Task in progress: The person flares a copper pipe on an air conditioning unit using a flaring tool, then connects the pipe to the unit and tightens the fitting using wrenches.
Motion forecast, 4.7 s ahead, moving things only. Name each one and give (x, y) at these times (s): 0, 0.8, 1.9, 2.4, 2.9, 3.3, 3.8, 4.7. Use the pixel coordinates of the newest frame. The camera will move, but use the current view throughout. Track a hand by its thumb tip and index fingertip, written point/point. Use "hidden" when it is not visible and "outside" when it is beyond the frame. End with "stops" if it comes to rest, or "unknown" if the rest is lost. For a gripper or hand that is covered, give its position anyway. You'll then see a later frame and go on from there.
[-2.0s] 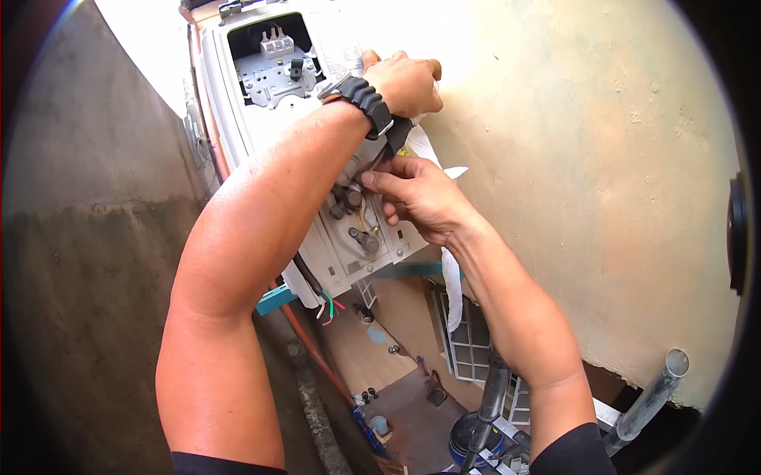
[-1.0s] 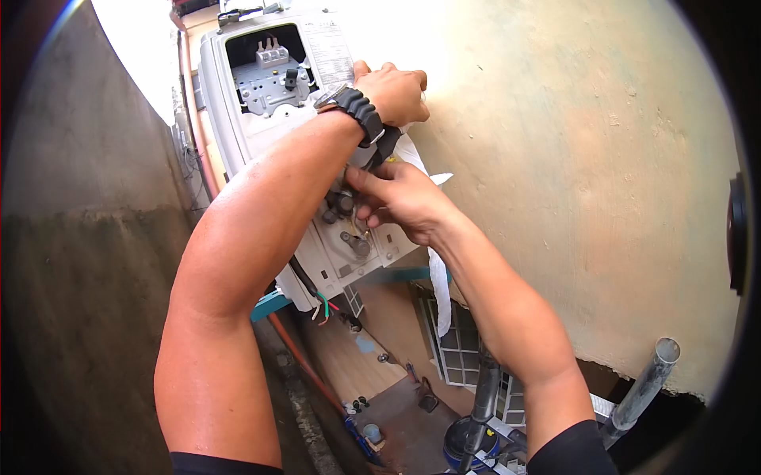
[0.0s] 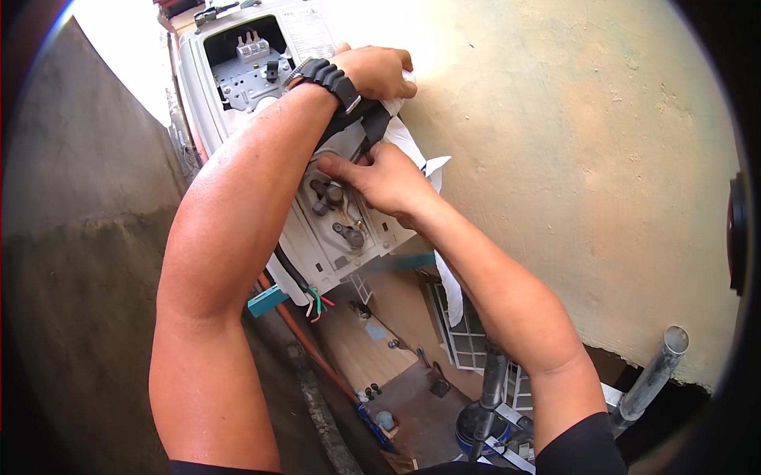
left hand: (411, 91)/(406, 68) (407, 91)/(403, 69) (409, 92)/(403, 70) (407, 91)/(403, 69) (407, 89)/(404, 68) (407, 89)/(400, 67) (342, 103)/(334, 66) (366, 345)/(354, 328)
right hand: (327, 170)/(343, 171) (326, 160)/(338, 166) (336, 160)/(355, 135) (327, 165)/(347, 152) (334, 173)/(349, 153) (332, 172)/(345, 154) (337, 175)/(346, 155) (333, 174)/(348, 161)

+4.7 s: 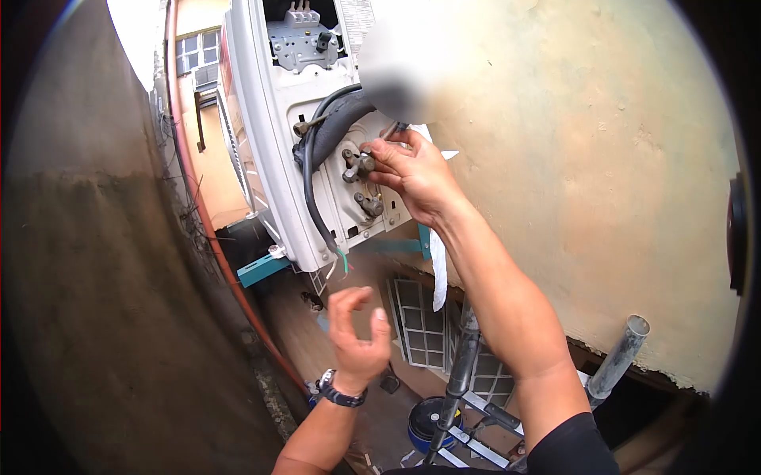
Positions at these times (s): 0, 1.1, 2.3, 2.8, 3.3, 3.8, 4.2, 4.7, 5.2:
black electrical cable: (307, 166) (307, 166) (307, 166) (307, 166) (307, 166) (307, 166) (291, 154) (269, 88) hidden
left hand: (377, 311)/(369, 293) (264, 256)/(249, 245) unknown
right hand: (371, 146)/(378, 139) outside unknown

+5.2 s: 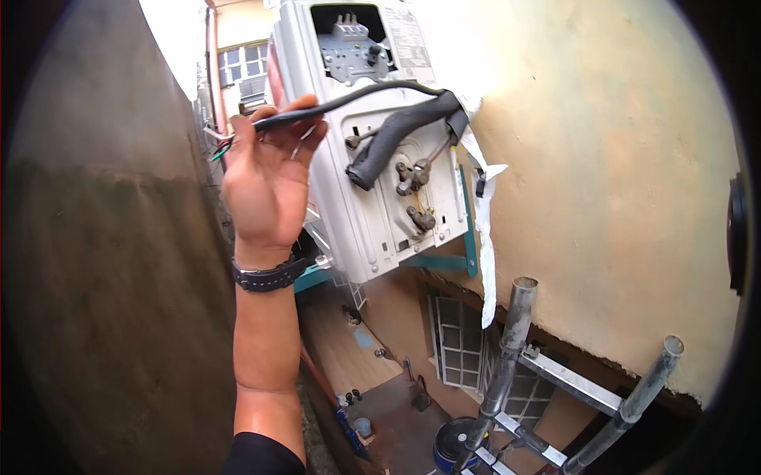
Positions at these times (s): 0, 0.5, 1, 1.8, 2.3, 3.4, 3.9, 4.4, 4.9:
large adjustable wrench: hidden hidden hidden hidden hidden (489, 282) (519, 236) (492, 223) (465, 191)
slim silver adjustable wrench: hidden hidden hidden hidden hidden (472, 307) (440, 327) (436, 325) (448, 335)

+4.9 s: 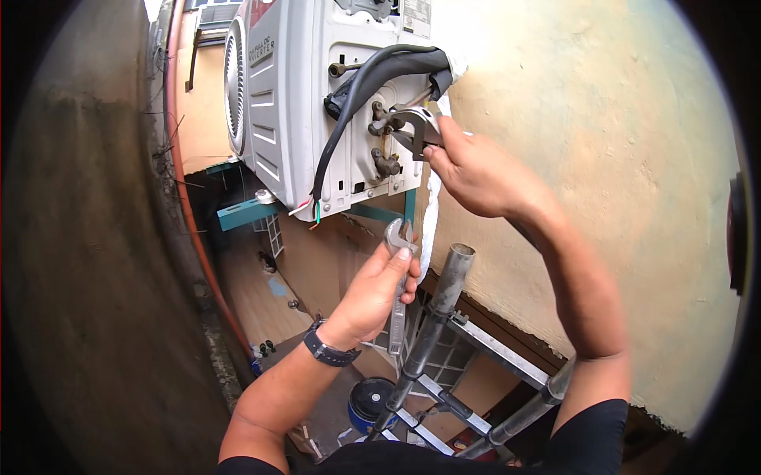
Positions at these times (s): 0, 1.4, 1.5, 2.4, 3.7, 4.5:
large adjustable wrench: (442, 145) (456, 154) (475, 178) (452, 249) (435, 150) (432, 148)
slim silver adjustable wrench: (400, 287) (416, 297) (409, 295) (457, 203) (470, 203) (488, 203)
left hand: (407, 251)/(418, 238) (428, 254)/(442, 232) (421, 251)/(436, 231) (442, 144)/(459, 165) (480, 182)/(461, 169) (506, 256)/(498, 207)
right hand: (430, 148)/(446, 145) (406, 135)/(432, 142) (410, 136)/(430, 138) (471, 213)/(454, 215) (435, 151)/(436, 145) (427, 159)/(437, 141)

